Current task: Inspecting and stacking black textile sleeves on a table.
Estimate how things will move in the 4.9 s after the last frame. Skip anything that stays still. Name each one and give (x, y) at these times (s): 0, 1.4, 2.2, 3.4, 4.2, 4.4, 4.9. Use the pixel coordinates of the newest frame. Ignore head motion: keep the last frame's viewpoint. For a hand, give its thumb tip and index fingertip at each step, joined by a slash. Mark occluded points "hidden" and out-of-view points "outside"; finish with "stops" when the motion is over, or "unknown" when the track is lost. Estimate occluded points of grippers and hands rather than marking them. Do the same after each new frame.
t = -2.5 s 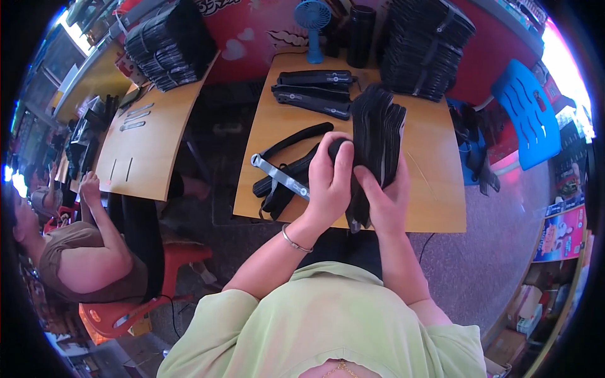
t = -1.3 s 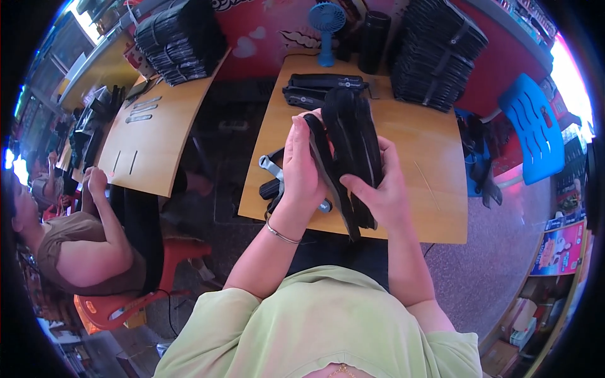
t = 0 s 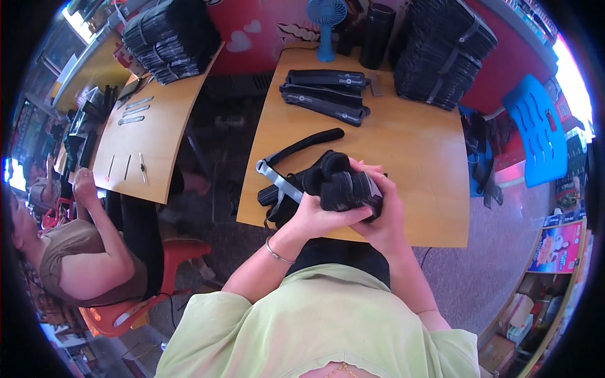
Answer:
thick stack of black sleeves: (342, 186) (366, 113) (328, 81) stops
bunch of black sleeves with logos: (302, 144) (302, 144) (291, 156) (405, 199) (409, 221) (438, 221) (424, 212)
small bunch of black sleeves: (282, 194) (282, 194) (285, 195) (318, 186) (326, 193) stops
thin black and grey strip: hidden hidden hidden (343, 213) (378, 238) (387, 245) (397, 217)
left hand: (370, 214)/(363, 162) (300, 188)/(297, 165) (284, 201)/(273, 188) (288, 213)/(287, 200) (342, 201)/(350, 180) (306, 172)/(297, 153) (359, 248)/(366, 236)
right hand: (344, 209)/(368, 169) (375, 141)/(386, 100) (287, 161)/(289, 150) (414, 186)/(406, 203) (404, 232)/(410, 231) (433, 211)/(430, 219) (434, 196)/(421, 208)

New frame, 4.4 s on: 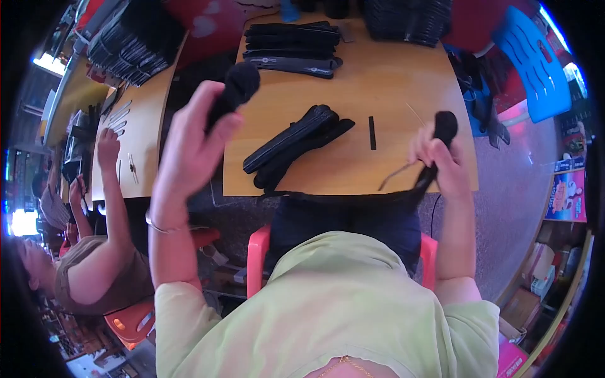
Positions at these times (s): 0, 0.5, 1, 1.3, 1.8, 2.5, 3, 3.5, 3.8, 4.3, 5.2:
bunch of black sleeves with logos: (435, 156) (415, 146) (483, 156) (448, 153) (374, 153) (441, 154) (377, 145) (338, 108) (335, 101) (389, 105) (385, 134)
small bunch of black sleeves: (298, 145) (298, 145) (298, 145) (298, 145) (298, 145) (307, 134) (262, 111) (280, 128) (285, 145) (176, 137) (274, 148)
thin black and grey strip: (378, 192) (383, 156) (348, 225) (326, 263) (324, 262) (317, 259) stops
left hand: (257, 120)/(246, 104) (346, 200)/(350, 184) (279, 230)/(287, 202) (306, 193)/(304, 132) (347, 173)/(348, 111) (307, 151)/(295, 111) (263, 116)/(258, 94) (295, 148)/(269, 100) (304, 147)/(288, 115) (197, 118)/(184, 107) (373, 116)/(368, 84)
right hand: (425, 142)/(425, 155) (419, 122)/(409, 142) (529, 124)/(516, 139) (440, 138)/(433, 118) (346, 153)/(351, 126) (473, 121)/(459, 98) (360, 137)/(360, 132) (293, 143)/(315, 89) (301, 138)/(315, 76) (439, 81)/(427, 67) (381, 130)/(378, 93)

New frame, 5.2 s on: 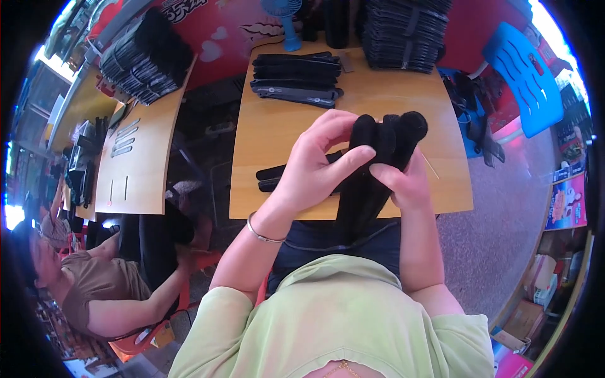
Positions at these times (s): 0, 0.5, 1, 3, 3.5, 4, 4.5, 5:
bunch of black sleeves with logos: (380, 165) (413, 168) (386, 177) (346, 193) (325, 154) (281, 165) (300, 98) (291, 113)
single black sleeve with logo: hidden (298, 153) (302, 124) (190, 133) (288, 99) stops
left hand: (370, 149)/(367, 119) (277, 134)/(273, 119) (289, 175)/(261, 157) (199, 116)/(203, 111) (303, 151)/(300, 136) (314, 168)/(277, 130) (290, 165)/(271, 141) (287, 187)/(281, 175)
right hand: (378, 161)/(376, 127) (451, 129)/(446, 128) (416, 128)/(399, 124) (352, 152)/(335, 150) (311, 135)/(318, 110) (287, 208)/(295, 109) (322, 131)/(316, 85) (324, 125)/(306, 88)

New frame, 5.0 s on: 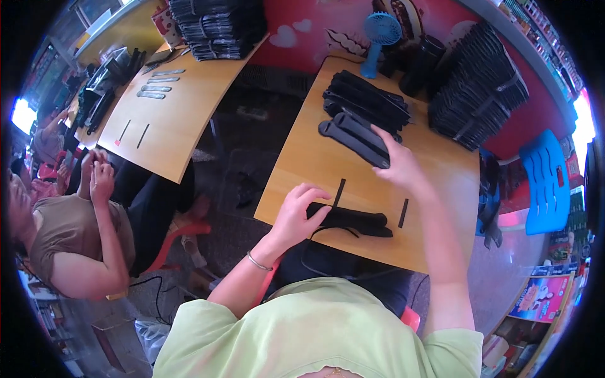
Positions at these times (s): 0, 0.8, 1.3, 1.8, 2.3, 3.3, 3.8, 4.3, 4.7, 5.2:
small bunch of black sleeves: (350, 220) (354, 216) (295, 187) (289, 210) (338, 226) (296, 241) (161, 225) (216, 278) (234, 272) (240, 262)
thin black and grey strip: (331, 272) (331, 272) hidden hidden hidden hidden (189, 222) (189, 178) hidden hidden
left hand: (329, 207)/(329, 194) (343, 222)/(349, 198) (288, 162)/(299, 157) (303, 199)/(297, 184) (127, 179)/(143, 172) (242, 209)/(238, 190) (167, 237)/(174, 225) (221, 274)/(225, 275) (242, 269)/(243, 271) (247, 257)/(247, 261)
right hand: (381, 162)/(381, 122) (410, 204)/(417, 186) (311, 241)/(310, 213) (296, 166)/(297, 154) (377, 150)/(364, 162) (315, 183)/(310, 179) (182, 192)/(188, 177) (206, 157)/(209, 150) (226, 162)/(229, 148) (338, 242)/(329, 224)

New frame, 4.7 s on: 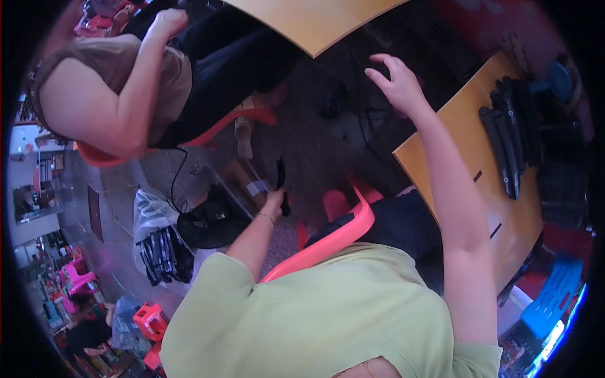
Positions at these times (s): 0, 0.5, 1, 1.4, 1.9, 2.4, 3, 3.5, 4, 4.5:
small bunch of black sleeves: (283, 186) (287, 174) hidden hidden hidden hidden hidden hidden hidden hidden
left hand: (289, 184)/(289, 187) (295, 172)/(293, 175) (322, 122)/(319, 138) (471, 195)/(488, 186) (495, 163)/(543, 160) (487, 143)/(521, 136) (507, 105)/(527, 98) (511, 103)/(527, 98) (515, 111)/(526, 101) (517, 96)/(529, 83)
right hand: (370, 69)/(377, 56) (462, 235)/(465, 213) (490, 249)/(491, 243) (485, 240)/(494, 233) (484, 241)/(492, 238) stops

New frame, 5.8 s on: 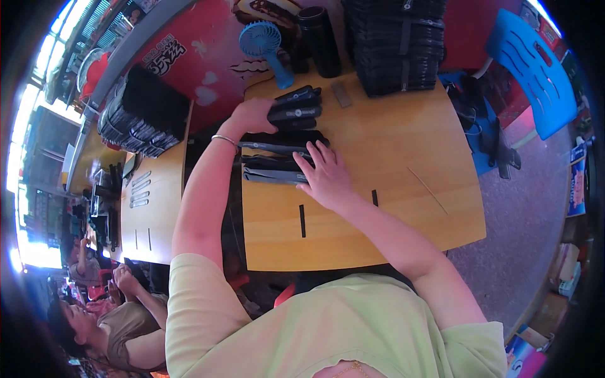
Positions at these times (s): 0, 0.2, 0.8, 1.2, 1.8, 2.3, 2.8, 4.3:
thick stack of black sleeves: (291, 113) (262, 90) (243, 181) (285, 205) (295, 230) (290, 232) (290, 240) (302, 245)
left hand: (276, 128)/(276, 104) (258, 112)/(249, 90) (231, 165)/(257, 148) (298, 227)/(306, 211) (296, 229)/(275, 206) (295, 227)/(268, 207) (298, 229)/(273, 207) (293, 239)/(283, 217)
right hand: (302, 185)/(301, 152) (304, 183)/(301, 152) (276, 222)/(289, 141) (320, 223)/(329, 180) (328, 265)/(342, 183) (321, 271)/(316, 246) (312, 273)/(298, 249) (321, 269)/(316, 234)

